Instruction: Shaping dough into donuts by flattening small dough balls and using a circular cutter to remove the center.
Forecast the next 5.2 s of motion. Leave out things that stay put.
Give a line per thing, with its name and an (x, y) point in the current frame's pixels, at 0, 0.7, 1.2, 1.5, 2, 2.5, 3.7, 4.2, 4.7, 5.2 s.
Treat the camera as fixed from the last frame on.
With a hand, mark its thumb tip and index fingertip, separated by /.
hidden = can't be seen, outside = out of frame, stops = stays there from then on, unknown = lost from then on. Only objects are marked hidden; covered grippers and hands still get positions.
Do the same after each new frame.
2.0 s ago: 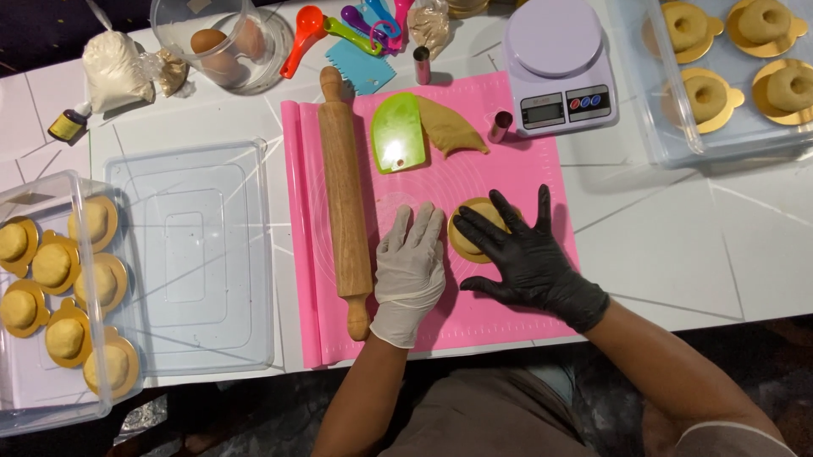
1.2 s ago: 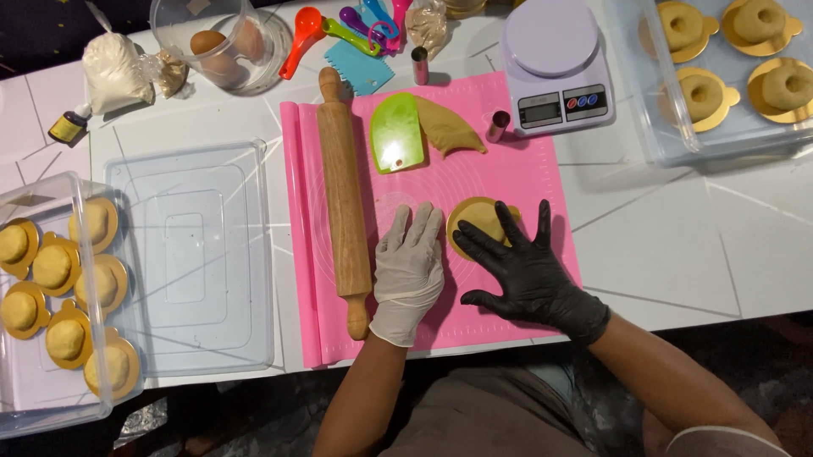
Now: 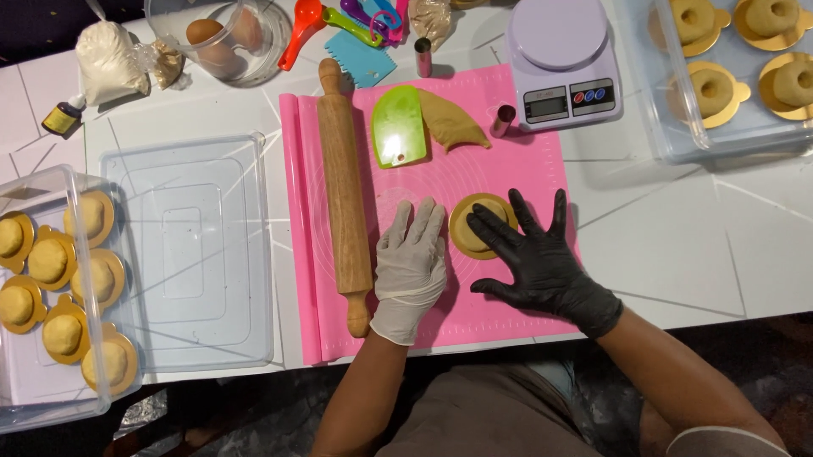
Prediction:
left hand: (439, 241)/(442, 206) (438, 241)/(441, 206) (438, 241)/(441, 207) (439, 241)/(441, 206) (440, 241)/(442, 206) (463, 249)/(442, 201) stops
right hand: (472, 289)/(470, 219) (467, 291)/(462, 220) (459, 291)/(451, 225) (465, 285)/(460, 217) (479, 276)/(475, 208) (520, 207)/(471, 155) (555, 232)/(514, 164) (559, 232)/(524, 174) (500, 233)/(518, 200) (550, 232)/(568, 180)

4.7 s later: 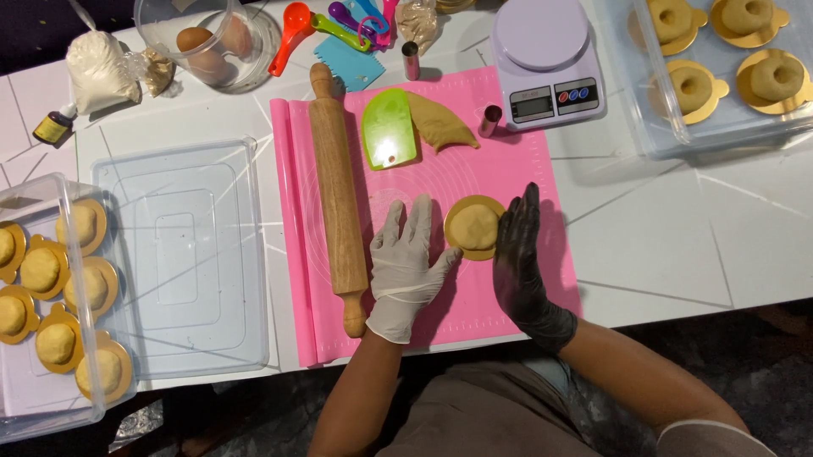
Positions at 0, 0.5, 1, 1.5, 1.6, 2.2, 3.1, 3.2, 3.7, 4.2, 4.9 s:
left hand: (459, 252)/(427, 200) (460, 252)/(427, 200) (450, 249)/(424, 201) (441, 244)/(425, 201) stops
right hand: (492, 234)/(508, 201) (538, 231)/(554, 181) (479, 248)/(507, 166) (465, 247)/(494, 163) (466, 248)/(495, 161) (479, 250)/(510, 155) (479, 256)/(503, 157) (472, 243)/(505, 154) (476, 252)/(475, 193) (477, 272)/(474, 203) (471, 284)/(468, 207)

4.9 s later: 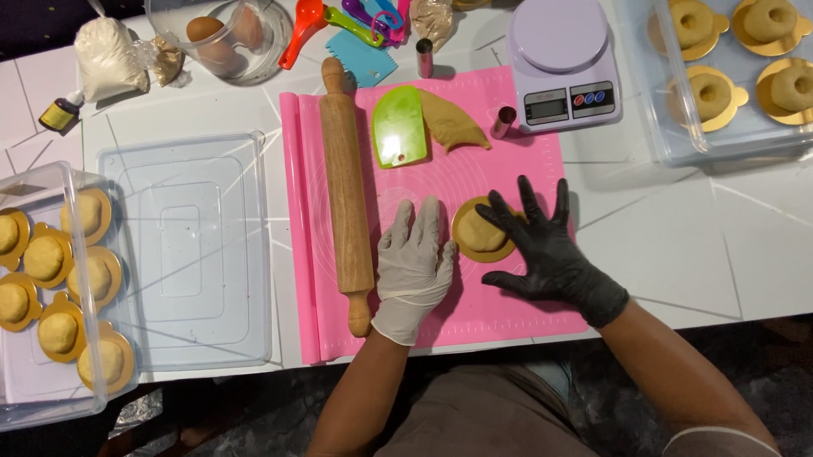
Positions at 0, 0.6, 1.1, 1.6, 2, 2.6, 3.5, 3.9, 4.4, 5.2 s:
right hand: (478, 284)/(478, 206) (471, 298)/(467, 221) (474, 295)/(470, 219) (494, 275)/(496, 196) (476, 288)/(469, 216) (554, 242)/(516, 161) (539, 227)/(484, 147) (549, 222)/(504, 146) (540, 243)/(512, 163) (544, 249)/(508, 162)

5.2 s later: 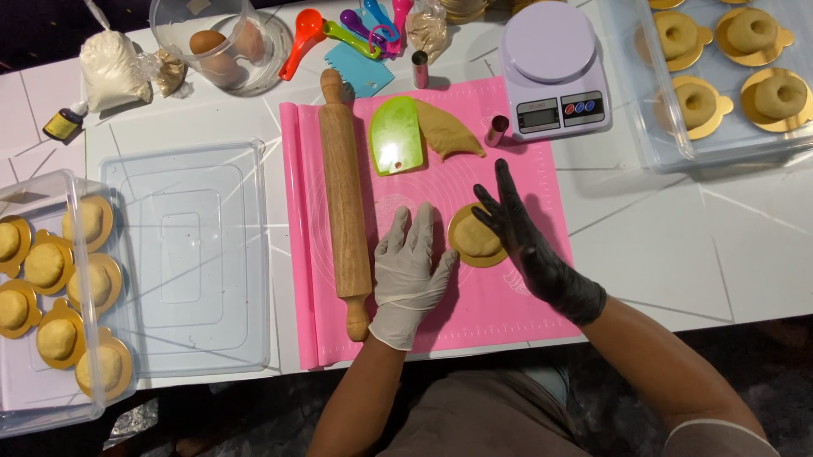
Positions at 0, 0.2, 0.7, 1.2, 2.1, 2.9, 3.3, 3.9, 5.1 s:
right hand: (533, 255)/(498, 172) (528, 253)/(495, 170) (535, 242)/(499, 164) (514, 251)/(478, 179) (473, 296)/(462, 231) (470, 297)/(464, 227) (467, 296)/(462, 223) (460, 312)/(453, 242) (463, 294)/(459, 228)

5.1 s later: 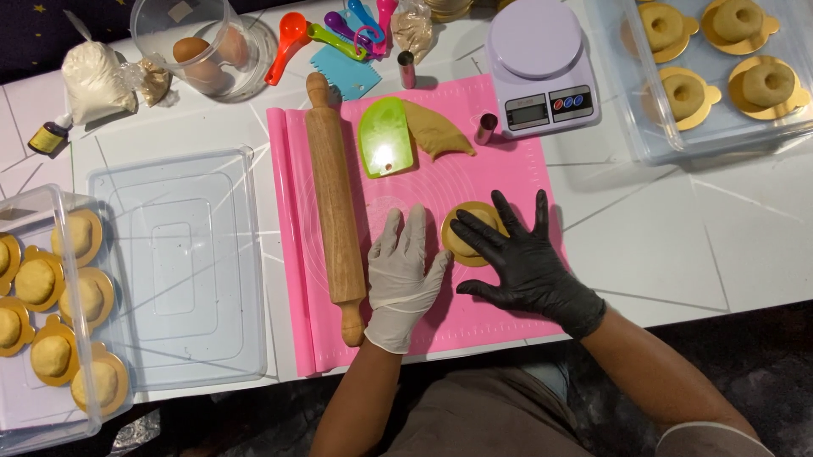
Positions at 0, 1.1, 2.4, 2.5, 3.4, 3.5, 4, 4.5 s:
right hand: (459, 293)/(453, 226) (479, 307)/(471, 240) (460, 298)/(452, 229) (473, 295)/(467, 227) (526, 239)/(483, 172) (526, 239)/(487, 167) (500, 255)/(471, 177) (513, 246)/(488, 177)

